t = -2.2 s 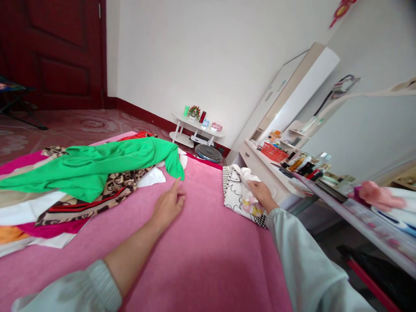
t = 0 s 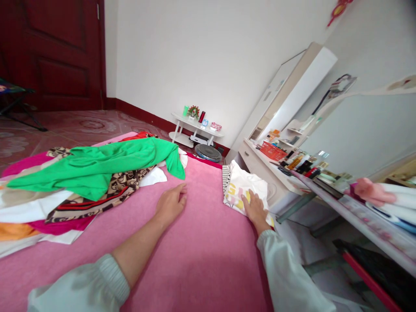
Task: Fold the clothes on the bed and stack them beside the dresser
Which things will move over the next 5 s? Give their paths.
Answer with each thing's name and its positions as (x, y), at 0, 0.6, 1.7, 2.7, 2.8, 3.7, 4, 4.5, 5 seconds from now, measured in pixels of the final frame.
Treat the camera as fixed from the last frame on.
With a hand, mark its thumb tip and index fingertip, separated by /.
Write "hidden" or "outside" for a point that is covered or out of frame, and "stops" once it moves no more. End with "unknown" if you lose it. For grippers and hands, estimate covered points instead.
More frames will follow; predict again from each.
white T-shirt with yellow and pink lettering: (248, 192) (311, 279) stops
left hand: (184, 196)/(186, 184) (191, 217)/(191, 202) (188, 226)/(189, 208) (189, 225)/(189, 208) (189, 225)/(189, 208) (188, 225)/(189, 208) (188, 225)/(189, 208) (190, 225)/(189, 208) (160, 197)/(165, 185)
right hand: (243, 196)/(250, 190) (197, 223)/(199, 208) (202, 223)/(198, 213) (202, 221)/(198, 214) (203, 222)/(198, 214) (202, 221)/(198, 214) (202, 222)/(198, 214) (197, 222)/(194, 213) (195, 217)/(195, 211)

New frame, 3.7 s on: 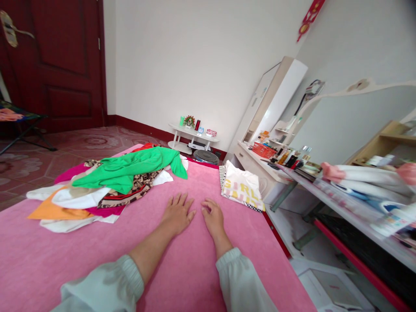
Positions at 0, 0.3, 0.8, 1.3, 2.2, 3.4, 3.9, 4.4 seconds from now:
green short-sleeved shirt: (133, 166) (133, 166) (133, 166) (133, 166) (187, 224) (212, 208) (210, 211) (198, 205)
left hand: (194, 210)/(193, 199) (194, 211)/(193, 199) (195, 210)/(194, 199) (172, 189)/(174, 181) (204, 216)/(207, 212) (181, 197)/(180, 199) (180, 224)/(183, 221) (158, 176)/(159, 171)
right hand: (205, 208)/(201, 203) (204, 209)/(201, 203) (201, 209)/(198, 203) (199, 206)/(199, 202) (204, 201)/(204, 197) (256, 192)/(260, 193) unknown

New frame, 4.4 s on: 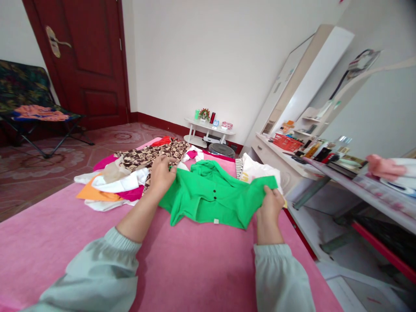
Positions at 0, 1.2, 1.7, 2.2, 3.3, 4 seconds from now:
green short-sleeved shirt: (214, 196) (207, 189) (212, 184) (211, 192) (205, 199) (213, 234)
left hand: (175, 167)/(177, 162) (190, 203)/(196, 188) (198, 176)/(200, 175) (171, 157)/(179, 157) (167, 183)/(175, 179) (168, 228)/(169, 225)
right hand: (260, 184)/(259, 183) (222, 204)/(223, 189) (247, 182)/(246, 179) (264, 176)/(259, 175) (241, 215)/(239, 203) (272, 258)/(274, 264)

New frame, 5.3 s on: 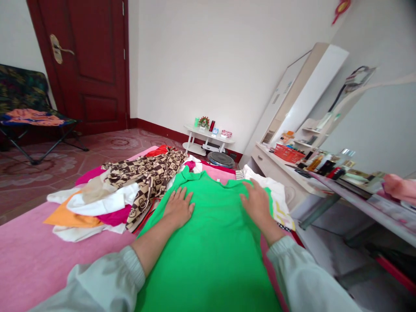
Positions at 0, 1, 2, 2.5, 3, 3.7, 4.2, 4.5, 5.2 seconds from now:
green short-sleeved shirt: (209, 238) (195, 232) (207, 226) (205, 229) (205, 248) (203, 285) (206, 291) (209, 293) (215, 256)
right hand: (245, 195)/(245, 184) (211, 208)/(212, 199) (224, 183)/(225, 178) (216, 190)/(218, 181) (233, 254)/(231, 229) outside outside outside (269, 215)/(273, 210)

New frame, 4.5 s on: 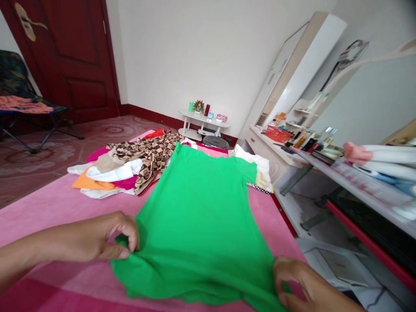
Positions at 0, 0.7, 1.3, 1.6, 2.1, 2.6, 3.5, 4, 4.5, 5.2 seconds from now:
green short-sleeved shirt: (202, 221) (208, 211) (208, 203) (206, 205) (207, 204) (200, 196) (194, 203) (194, 209) (190, 204) (192, 199)
left hand: (132, 251)/(134, 253) (203, 193)/(201, 182) (203, 194)/(204, 184) unknown
right hand: (281, 289)/(283, 292) (252, 181)/(256, 178) (255, 170)/(252, 165) (249, 170)/(248, 161) (247, 204)/(249, 208) (214, 180)/(212, 177) (189, 166)/(194, 160) (198, 177)/(201, 168) (198, 180)/(199, 173) (197, 180)/(199, 173)

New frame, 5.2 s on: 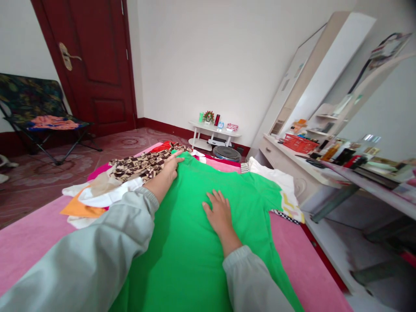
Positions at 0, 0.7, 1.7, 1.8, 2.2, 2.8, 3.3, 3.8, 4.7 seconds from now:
green short-sleeved shirt: (198, 227) (199, 240) (204, 254) (207, 247) (219, 228) (221, 234) (221, 232) (227, 221) (222, 218)
left hand: (186, 159)/(185, 154) (218, 158)/(217, 151) (152, 267)/(136, 270) (167, 270)/(147, 269) (221, 304)/(216, 293) (219, 221)/(216, 204) stops
right hand: (205, 203)/(207, 193) (209, 203)/(210, 194) (208, 186)/(211, 182) (212, 180)/(214, 177) (225, 176)/(226, 172) (229, 190)/(232, 176) (232, 187)/(235, 179) (225, 175)/(226, 175) unknown

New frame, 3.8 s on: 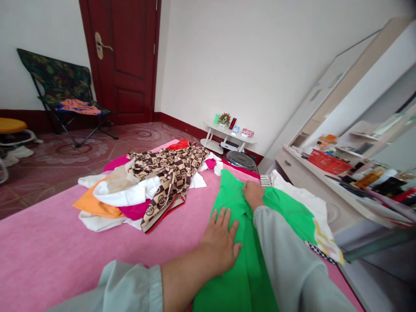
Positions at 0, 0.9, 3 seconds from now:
green short-sleeved shirt: (246, 243) (245, 242) (255, 272)

